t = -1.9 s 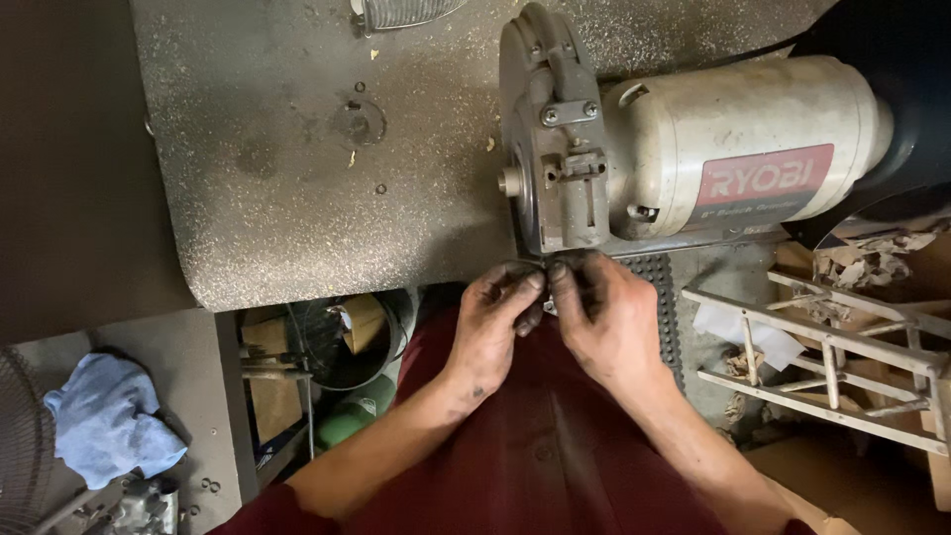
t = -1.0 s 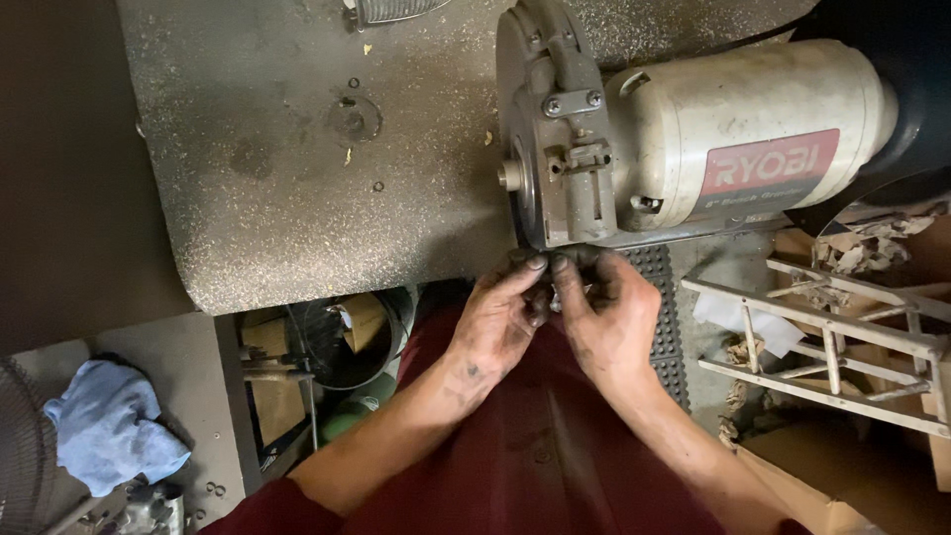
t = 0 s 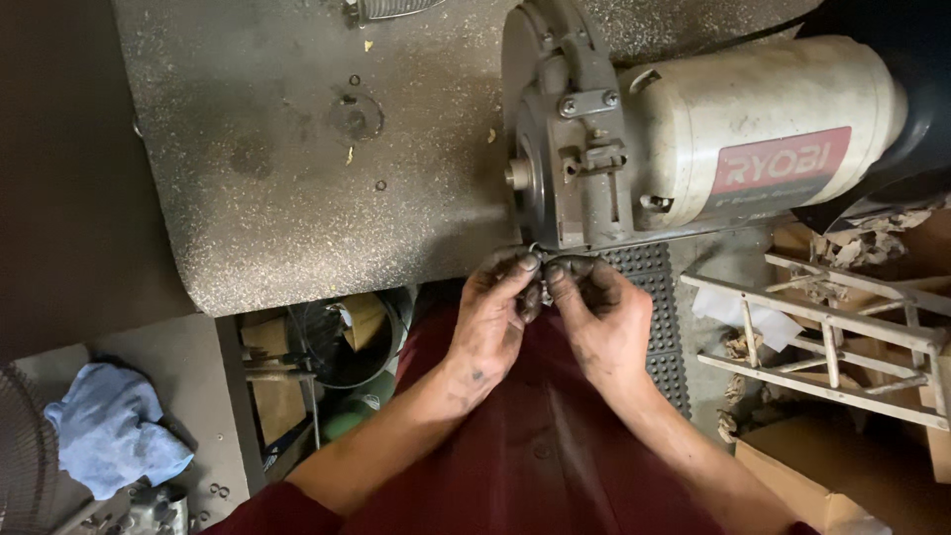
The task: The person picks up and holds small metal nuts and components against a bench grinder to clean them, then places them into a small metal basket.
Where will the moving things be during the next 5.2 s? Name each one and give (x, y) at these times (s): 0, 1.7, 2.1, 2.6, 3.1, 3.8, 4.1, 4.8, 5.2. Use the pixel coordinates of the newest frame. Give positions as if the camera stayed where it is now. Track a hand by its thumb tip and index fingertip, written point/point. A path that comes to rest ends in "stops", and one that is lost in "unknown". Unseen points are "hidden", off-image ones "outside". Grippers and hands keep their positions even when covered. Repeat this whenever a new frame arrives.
small shiny metal ring washer: (538, 251) hidden (572, 301) (571, 295) (562, 258) (569, 299) (572, 297) (555, 254) (556, 275)
left hand: (535, 259)/(531, 260) (530, 282)/(528, 274) (558, 305)/(556, 303) (564, 298)/(562, 290) (562, 254)/(566, 264) (560, 299)/(555, 288) (559, 301)/(559, 286) (554, 247)/(555, 255) (552, 279)/(546, 267)

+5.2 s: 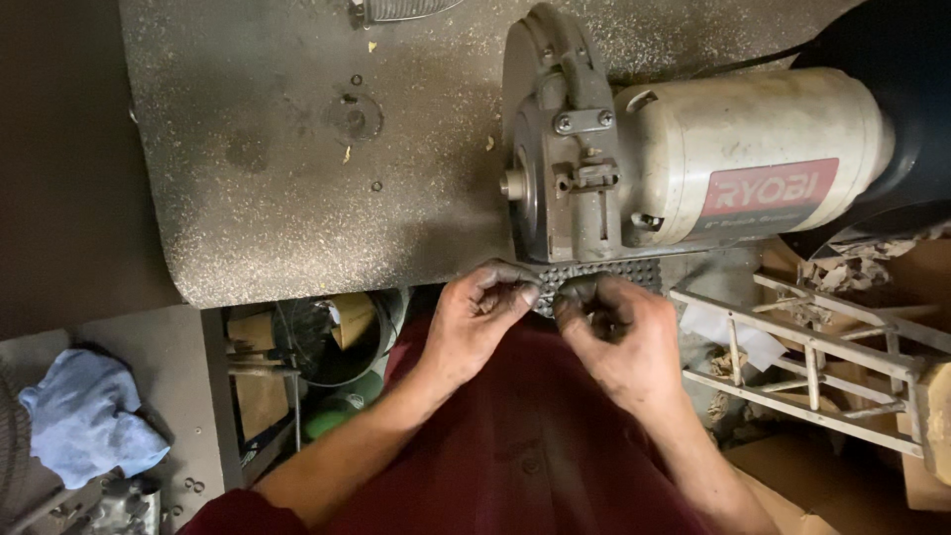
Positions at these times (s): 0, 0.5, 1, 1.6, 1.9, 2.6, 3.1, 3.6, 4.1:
small shiny metal ring washer: (542, 287) (544, 266) (543, 270) (548, 283) (548, 280) (546, 270) (549, 275) (546, 268) (542, 270)
left hand: (538, 290)/(533, 278) (541, 263)/(539, 275) (539, 263)/(537, 275) (542, 287)/(541, 278) (544, 283)/(543, 282) (545, 265)/(540, 266) (544, 282)/(540, 279) (542, 260)/(542, 265) (543, 266)/(536, 276)
right hand: (563, 309)/(574, 307) (556, 277)/(564, 282) (552, 277)/(556, 283) (560, 289)/(563, 291) (562, 293)/(572, 291) (556, 279)/(562, 279) (564, 285)/(573, 287) (556, 279)/(568, 287) (553, 280)/(562, 289)

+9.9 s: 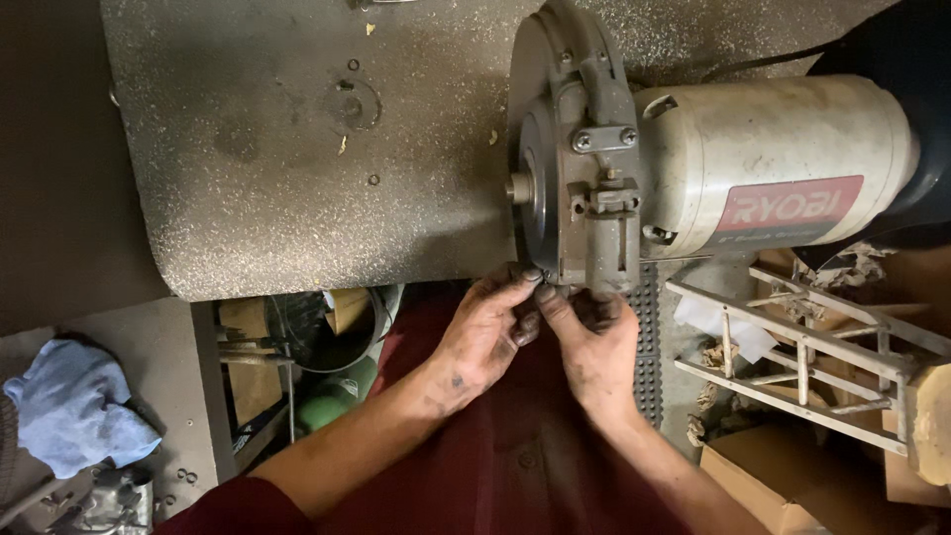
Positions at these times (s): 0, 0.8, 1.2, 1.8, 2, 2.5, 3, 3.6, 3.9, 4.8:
small shiny metal ring washer: (542, 279) (537, 277) hidden hidden hidden (552, 296) (550, 340) (404, 356) (305, 294) hidden
left hand: (538, 268)/(534, 278) (539, 272)/(545, 278) (541, 280)/(540, 287) (543, 276)/(541, 282) (540, 277)/(538, 285) (546, 296)/(547, 307) (530, 349)/(532, 334) (380, 381)/(385, 343) (306, 306)/(296, 276) outside
right hand: (531, 280)/(547, 302) (544, 283)/(560, 298) (551, 283)/(562, 293) (551, 276)/(565, 296) (553, 277)/(565, 301) (558, 305)/(565, 312) (567, 353)/(562, 354) (433, 359)/(438, 349) (355, 294)/(356, 304) (422, 254)/(420, 259)

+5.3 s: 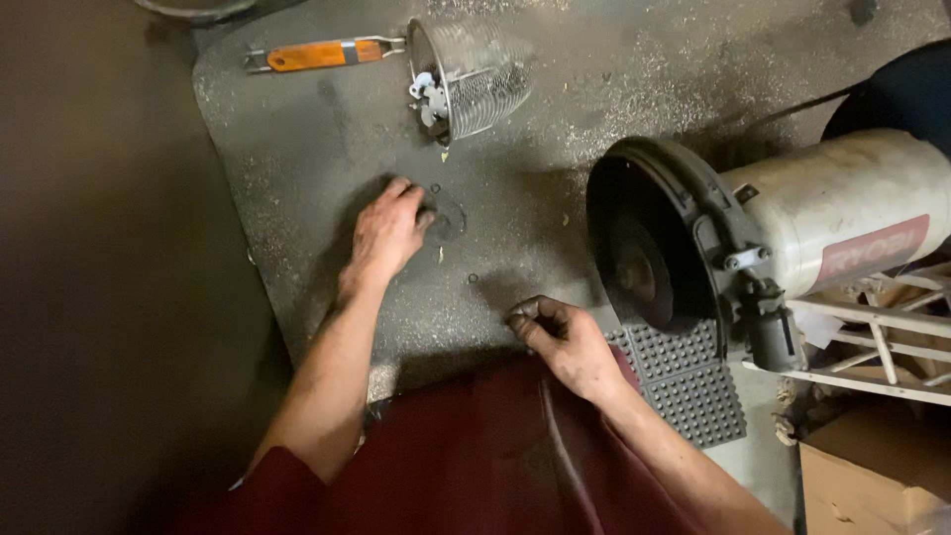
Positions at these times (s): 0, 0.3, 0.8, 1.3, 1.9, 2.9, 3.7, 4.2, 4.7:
small dark metal washer: hidden hidden (604, 368) (647, 345) (651, 336) (656, 337) stops
left hand: (432, 221)/(423, 207) (480, 264)/(478, 250) (602, 370)/(607, 358) (635, 352)/(627, 342) (643, 340)/(636, 333) (650, 330)/(642, 330) (657, 340)/(648, 341) stops
right hand: (515, 323)/(513, 325) (532, 326)/(527, 324) (595, 376)/(597, 373) (655, 344)/(659, 355) (664, 338)/(668, 345) (668, 331)/(677, 344) (668, 339)/(669, 345) (672, 337)/(674, 345) (672, 332)/(675, 346)

